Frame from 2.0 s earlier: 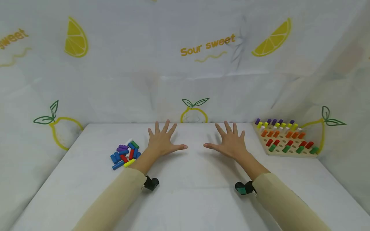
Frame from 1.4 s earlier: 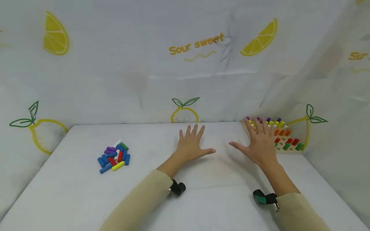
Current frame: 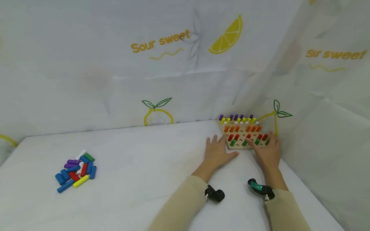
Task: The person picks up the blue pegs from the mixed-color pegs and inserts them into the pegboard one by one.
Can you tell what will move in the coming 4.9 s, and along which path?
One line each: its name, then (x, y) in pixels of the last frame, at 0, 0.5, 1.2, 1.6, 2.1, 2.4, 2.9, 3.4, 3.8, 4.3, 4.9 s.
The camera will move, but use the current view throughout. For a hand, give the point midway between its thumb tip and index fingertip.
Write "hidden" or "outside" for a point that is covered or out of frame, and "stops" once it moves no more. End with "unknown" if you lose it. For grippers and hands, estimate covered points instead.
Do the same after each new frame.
wooden pegboard with colored pegs: (243, 134) (239, 134) (232, 136) (224, 137) (216, 139) (211, 140) (197, 142) (178, 144) (161, 144) (151, 145) (152, 145)
left hand: (237, 143) (232, 145) (221, 147) (214, 147) (206, 149) (200, 149) (187, 153) (164, 155) (147, 156) (136, 156) (137, 156)
right hand: (265, 136) (262, 139) (255, 147) (248, 146) (240, 148) (235, 148) (221, 150) (201, 150) (186, 151) (176, 151) (176, 151)

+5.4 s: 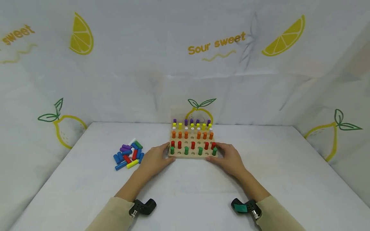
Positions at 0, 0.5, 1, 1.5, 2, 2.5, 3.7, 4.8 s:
blue peg: (141, 157) (141, 157) (141, 157) (145, 155) (146, 154) (152, 152) (170, 129) (171, 136)
left hand: (176, 151) (157, 148) (148, 155) (150, 155) (151, 156) (158, 154) (176, 128) (176, 133)

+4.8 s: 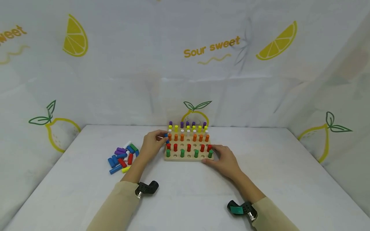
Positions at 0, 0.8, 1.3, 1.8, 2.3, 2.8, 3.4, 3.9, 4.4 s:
left hand: (172, 135) (173, 137) (174, 139) (174, 139) (174, 141) (159, 135) (145, 137) (144, 148) (141, 156)

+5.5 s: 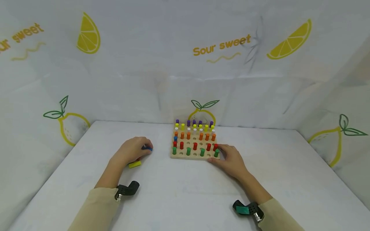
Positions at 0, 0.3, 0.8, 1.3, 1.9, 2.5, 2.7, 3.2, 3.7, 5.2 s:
blue peg: (147, 148) (153, 143) (168, 137) (182, 129) (182, 134) (183, 137) stops
left hand: (155, 152) (159, 147) (174, 136) (188, 125) (188, 132) (189, 137) (189, 137) (188, 140) (187, 140) (143, 141)

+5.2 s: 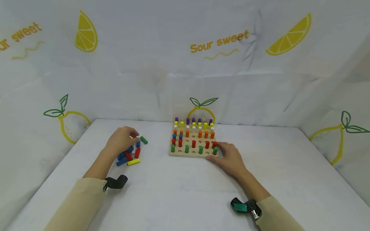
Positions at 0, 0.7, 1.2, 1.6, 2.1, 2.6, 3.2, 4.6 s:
blue peg: (138, 144) (139, 139) (141, 136) (151, 133) (169, 128) (184, 129) (187, 136) (187, 138)
left hand: (142, 139) (146, 140) (147, 138) (157, 133) (175, 129) (190, 130) (193, 134) (189, 136)

